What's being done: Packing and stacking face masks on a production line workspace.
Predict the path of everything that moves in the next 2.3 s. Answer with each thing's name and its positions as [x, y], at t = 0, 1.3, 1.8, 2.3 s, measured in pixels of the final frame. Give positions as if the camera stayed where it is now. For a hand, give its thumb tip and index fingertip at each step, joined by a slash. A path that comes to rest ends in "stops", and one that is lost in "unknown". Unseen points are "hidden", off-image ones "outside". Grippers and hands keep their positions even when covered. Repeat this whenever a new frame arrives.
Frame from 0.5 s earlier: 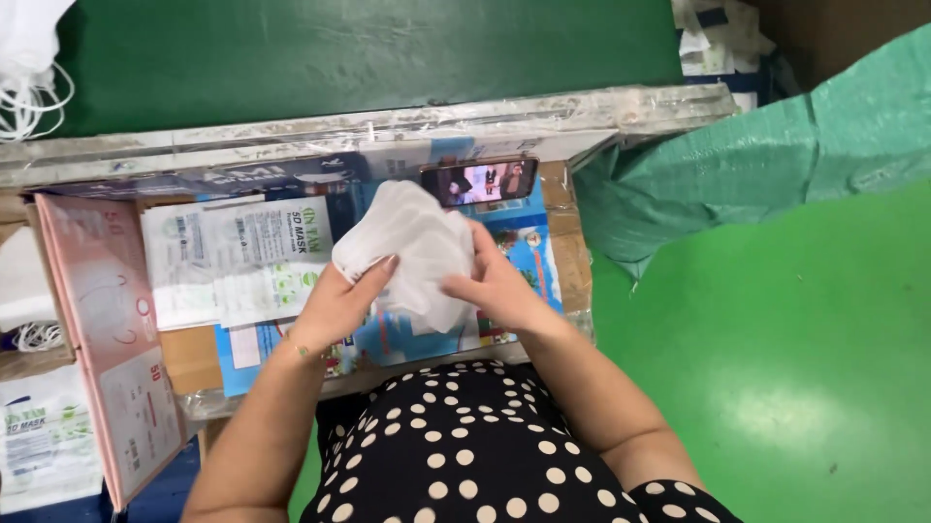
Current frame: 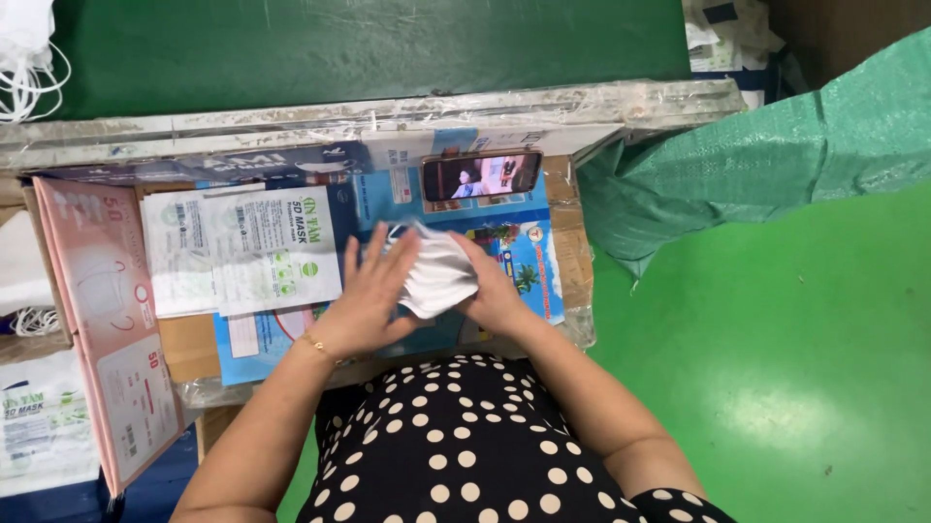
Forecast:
stack of white face masks: [435, 272] [524, 256] [510, 225] [423, 341]
left hand: [414, 313]/[403, 232] [352, 256]/[337, 229] [349, 247]/[339, 227] [351, 244]/[336, 250]
right hand: [444, 295]/[449, 244] [541, 262]/[547, 252] [514, 256]/[517, 242] [446, 319]/[440, 285]

